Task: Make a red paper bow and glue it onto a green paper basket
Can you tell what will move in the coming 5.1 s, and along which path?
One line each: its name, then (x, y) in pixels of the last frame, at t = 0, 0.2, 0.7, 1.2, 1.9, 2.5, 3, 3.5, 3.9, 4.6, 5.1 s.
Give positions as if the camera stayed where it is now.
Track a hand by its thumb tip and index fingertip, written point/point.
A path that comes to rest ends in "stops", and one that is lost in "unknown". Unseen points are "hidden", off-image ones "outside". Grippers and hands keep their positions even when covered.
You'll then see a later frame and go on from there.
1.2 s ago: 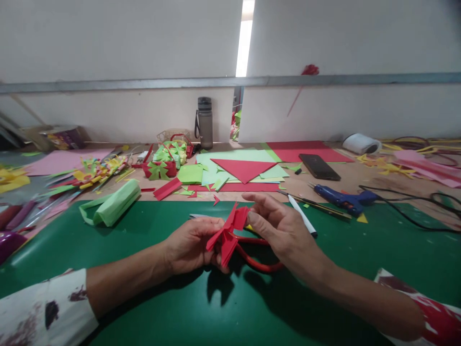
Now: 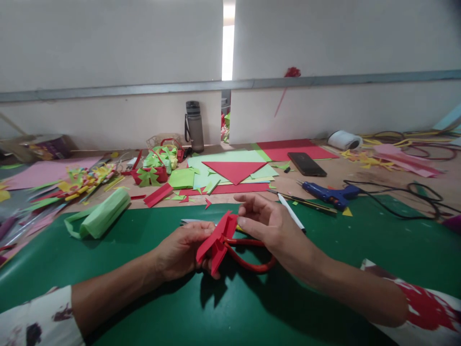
red paper bow cutout: (218, 241) (218, 241) (221, 243) (221, 249) (227, 235) (227, 232) (222, 236) (224, 234) (222, 232) (200, 175) (213, 177)
left hand: (217, 232)/(219, 240) (217, 232)/(220, 240) (217, 238)/(223, 244) (216, 244)/(223, 257) (202, 208)/(233, 243) (218, 234)/(227, 222) (228, 240)/(231, 232) (225, 229)/(223, 222) (227, 227)/(225, 218) (208, 171)/(206, 170) (220, 175)/(215, 178)
right hand: (235, 220)/(233, 202) (236, 221)/(233, 202) (231, 225)/(229, 209) (224, 237)/(224, 228) (231, 223)/(237, 232) (231, 221)/(228, 227) (230, 222)/(227, 227) (230, 222)/(227, 226) (225, 224)/(224, 228) (199, 170)/(193, 165) (208, 173)/(208, 172)

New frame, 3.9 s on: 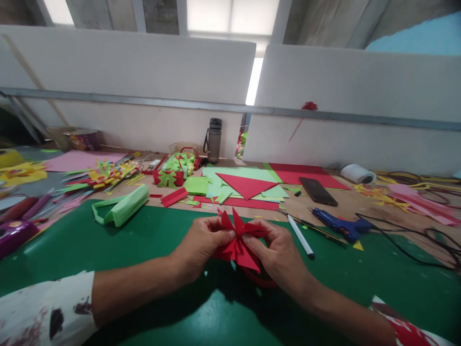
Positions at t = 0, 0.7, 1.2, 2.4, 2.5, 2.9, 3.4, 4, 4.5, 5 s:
red paper bow cutout: (238, 239) (232, 184) (238, 188) (240, 187) (240, 186) (239, 187) (235, 190) (236, 193) stops
left hand: (245, 234)/(241, 227) (240, 182)/(235, 181) (245, 187)/(238, 189) (234, 181)/(232, 177) unknown
right hand: (241, 232)/(239, 236) (235, 180)/(226, 176) (235, 184)/(233, 183) (238, 179)/(233, 181) (238, 178)/(232, 177) (237, 178)/(231, 178) (234, 185)/(228, 187) (234, 188)/(234, 187) (234, 190)/(230, 184) (234, 186)/(235, 187)

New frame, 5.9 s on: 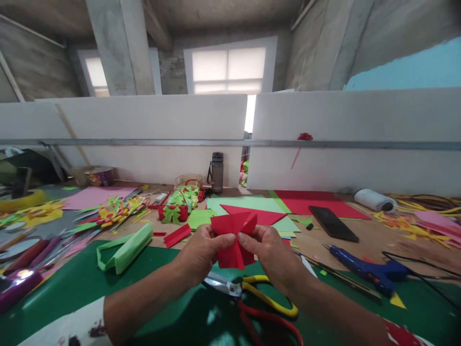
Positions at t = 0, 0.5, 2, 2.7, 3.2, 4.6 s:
red paper bow cutout: (236, 238) (227, 251) (212, 256) (206, 255) (213, 260) (212, 265)
scissors with red and yellow handles: (241, 291) (241, 291) (242, 296) (275, 260) (272, 298) (272, 298)
left hand: (245, 238)/(241, 229) (236, 250)/(232, 236) (217, 254)/(215, 249) (210, 251)/(208, 244) (214, 261)/(216, 253) (215, 264)/(217, 255)
right hand: (232, 233)/(227, 233) (224, 246)/(220, 243) (278, 324)/(247, 291) (279, 293)/(273, 259) (276, 333)/(264, 288) (280, 325)/(267, 285)

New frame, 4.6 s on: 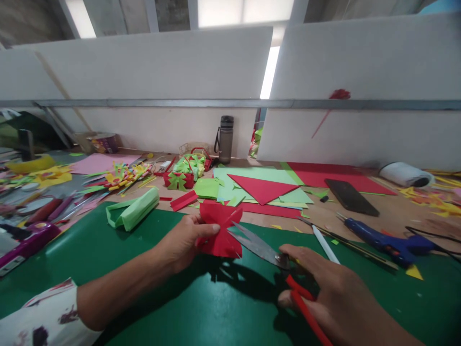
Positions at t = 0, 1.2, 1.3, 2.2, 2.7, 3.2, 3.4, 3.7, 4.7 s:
scissors with red and yellow handles: (285, 263) (290, 278) (289, 278) (287, 277) (290, 285) (289, 281) (289, 281) (290, 281) hidden
left hand: (224, 229)/(226, 220) (222, 229)/(226, 220) (223, 229)/(226, 219) (223, 231)/(227, 217) (223, 235)/(226, 228) (225, 235)/(227, 227) (225, 232)/(228, 228) (226, 232)/(229, 233) (231, 229)/(230, 232)
right hand: (288, 286)/(278, 252) (302, 321)/(284, 291) (305, 325)/(285, 295) (300, 322)/(287, 298) (307, 338)/(293, 303) (286, 317)/(287, 298) (293, 316)/(291, 304) (301, 316)/(295, 309) unknown

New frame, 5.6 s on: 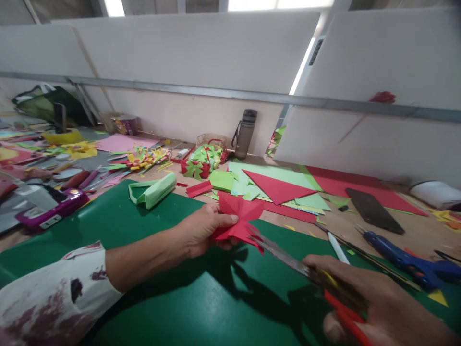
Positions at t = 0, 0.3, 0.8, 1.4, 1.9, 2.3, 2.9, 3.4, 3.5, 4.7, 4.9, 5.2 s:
red paper bow cutout: (239, 220) (238, 219) (240, 227) (242, 229) (240, 229) (240, 232) (240, 234) (241, 234) (241, 233) (238, 222) (239, 224) (239, 228)
scissors with red and yellow handles: (315, 275) (320, 262) (306, 264) (301, 264) (302, 265) (301, 267) (302, 270) (303, 270) (304, 271) (310, 269) stops
left hand: (244, 219)/(240, 223) (242, 218)/(237, 222) (246, 226)/(244, 225) (248, 230)/(246, 229) (246, 230)/(245, 225) (245, 232)/(246, 226) (243, 232)/(245, 226) (244, 234)/(248, 228) (243, 235)/(247, 227) (240, 224)/(241, 218) (240, 225)/(244, 220) (243, 228)/(242, 224)
right hand: (325, 317)/(300, 269) (326, 289)/(318, 252) (313, 277)/(305, 251) (309, 280)/(303, 253) (313, 279)/(303, 255) (317, 279)/(304, 257) (319, 281)/(304, 259) (321, 282)/(307, 262) (324, 281)/(308, 262) (315, 279)/(310, 253) (322, 281)/(310, 255) (323, 279)/(312, 254)

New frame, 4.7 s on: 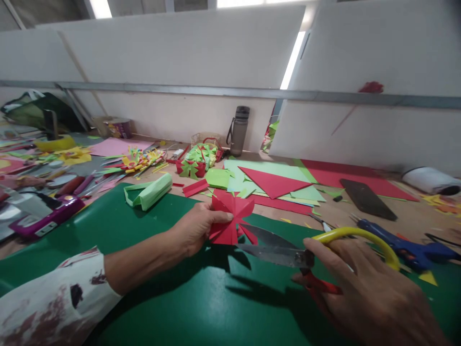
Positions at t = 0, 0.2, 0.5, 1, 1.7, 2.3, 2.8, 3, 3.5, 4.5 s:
red paper bow cutout: (233, 217) (234, 220) (234, 223) (232, 226) stops
scissors with red and yellow handles: (303, 259) (302, 259) (301, 257) (296, 260) (294, 260) (294, 258) (294, 259) (295, 259) (295, 260) (295, 264)
left hand: (235, 219)/(236, 214) (235, 220)/(238, 215) (238, 223)/(237, 219) (238, 230)/(240, 227) (237, 229)/(237, 228) (238, 227)/(235, 230) (239, 228)/(241, 225) (240, 227)/(242, 223) (238, 226)/(240, 223) (238, 226)/(241, 219)
right hand: (309, 267)/(303, 243) (316, 269)/(303, 244) (317, 267)/(305, 244) (308, 266)/(296, 246) (308, 267)/(297, 248) (309, 266)/(297, 247) (305, 268)/(296, 247) (304, 270)/(297, 248) (312, 273)/(298, 251) (312, 274)/(299, 254)

